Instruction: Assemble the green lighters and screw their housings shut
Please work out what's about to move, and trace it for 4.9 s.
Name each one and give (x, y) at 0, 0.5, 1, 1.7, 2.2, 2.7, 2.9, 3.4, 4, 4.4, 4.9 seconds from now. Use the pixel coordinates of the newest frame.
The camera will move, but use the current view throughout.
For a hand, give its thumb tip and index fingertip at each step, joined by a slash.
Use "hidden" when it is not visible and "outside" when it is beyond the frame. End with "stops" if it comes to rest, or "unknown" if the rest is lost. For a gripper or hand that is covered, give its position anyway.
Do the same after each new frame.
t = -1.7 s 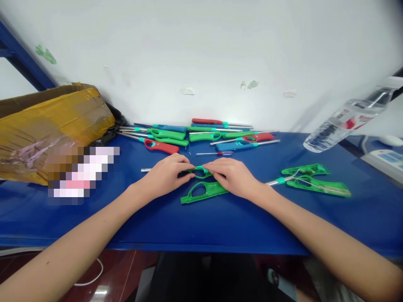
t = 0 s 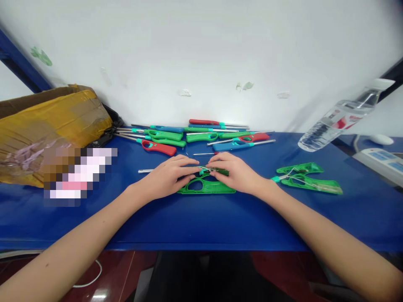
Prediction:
left hand: (192, 176)/(204, 172) (195, 179)/(206, 174) (194, 181)/(205, 173) (195, 179)/(204, 173) (193, 179)/(205, 173) (194, 179)/(204, 173) (195, 179)/(205, 174) (193, 179)/(204, 173) (195, 178)/(206, 172) (194, 178)/(205, 171) (201, 174)/(203, 170)
right hand: (212, 173)/(204, 171) (213, 172)/(207, 174) stops

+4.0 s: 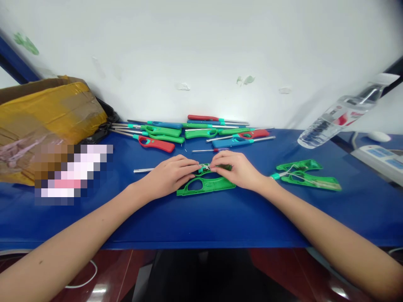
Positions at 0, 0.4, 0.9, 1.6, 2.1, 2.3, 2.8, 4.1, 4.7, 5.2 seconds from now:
left hand: (194, 176)/(205, 169) (193, 175)/(204, 168) (201, 171)/(202, 167) (200, 171)/(201, 168) (199, 172)/(202, 168) (200, 173)/(203, 167) (193, 176)/(201, 168) (192, 176)/(196, 165) (189, 176)/(200, 171) (191, 177)/(201, 171)

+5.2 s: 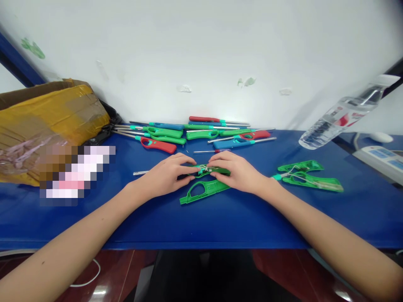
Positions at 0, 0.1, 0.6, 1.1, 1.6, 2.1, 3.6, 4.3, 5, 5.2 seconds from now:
left hand: (193, 177)/(203, 172) (193, 177)/(202, 173) (193, 177)/(204, 174) (196, 171)/(200, 164) (201, 172)/(199, 170) (200, 170)/(197, 167) (201, 172)/(198, 168) (189, 175)/(188, 172) stops

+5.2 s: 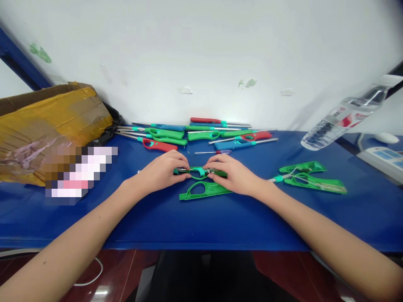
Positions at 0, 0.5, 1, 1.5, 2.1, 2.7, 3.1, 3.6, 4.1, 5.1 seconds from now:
green lighter housing half: (207, 190) (207, 190) (207, 190) (207, 190) (207, 190) (207, 190) (207, 190) (207, 190) (201, 194) (233, 154)
left hand: (191, 176)/(190, 172) (194, 177)/(196, 167) (198, 179)/(204, 170) (205, 179)/(211, 172) (206, 181)/(210, 172) (205, 179)/(210, 171) (198, 177)/(201, 165) (198, 180)/(203, 168) (194, 177)/(199, 169) (191, 169)/(199, 160)
right hand: (210, 175)/(202, 171) (210, 176)/(202, 170) (211, 174)/(205, 173) (218, 172)/(209, 170) (217, 174)/(209, 171) (216, 174)/(209, 171) (215, 174)/(209, 171) (230, 151)/(224, 143) (206, 204)/(202, 193) (237, 136)/(218, 144)

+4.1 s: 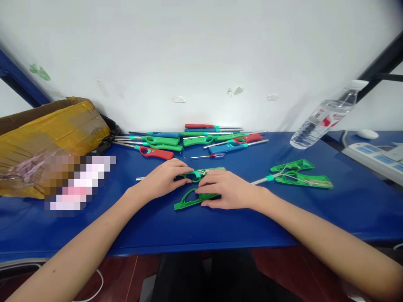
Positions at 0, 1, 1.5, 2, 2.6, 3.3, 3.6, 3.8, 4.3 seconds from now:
green lighter housing half: (198, 197) (227, 157) (233, 156) (233, 148) (227, 152) (203, 165) (202, 167) stops
left hand: (191, 181)/(195, 174) (187, 174)/(194, 164) (185, 171)/(194, 160) (184, 175)/(187, 168) (182, 174)/(186, 170) (183, 171)/(182, 151) (185, 170)/(189, 165) (185, 171)/(189, 168) (188, 171)/(192, 167)
right hand: (202, 206)/(198, 197) (228, 140)/(211, 149) (231, 143)/(219, 147) (230, 138)/(223, 144) (224, 137)/(214, 149) (206, 173)/(199, 160) (206, 176)/(197, 166) stops

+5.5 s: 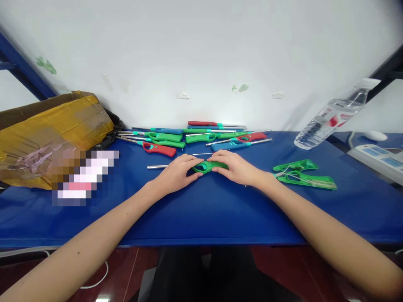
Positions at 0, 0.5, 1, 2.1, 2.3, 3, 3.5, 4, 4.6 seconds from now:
left hand: (202, 174)/(206, 161) (201, 172)/(205, 162) (202, 173)/(205, 165) (202, 171)/(202, 168) (206, 175)/(204, 169) (201, 171)/(201, 167) (201, 172)/(202, 154) (200, 172)/(205, 161) (199, 173)/(204, 164)
right hand: (213, 169)/(204, 163) (212, 170)/(205, 165) (211, 171)/(206, 165) (211, 172)/(211, 171) (209, 175)/(211, 174) (215, 173)/(210, 165) (216, 159)/(213, 157) (213, 162)/(213, 159) (215, 170)/(210, 164)

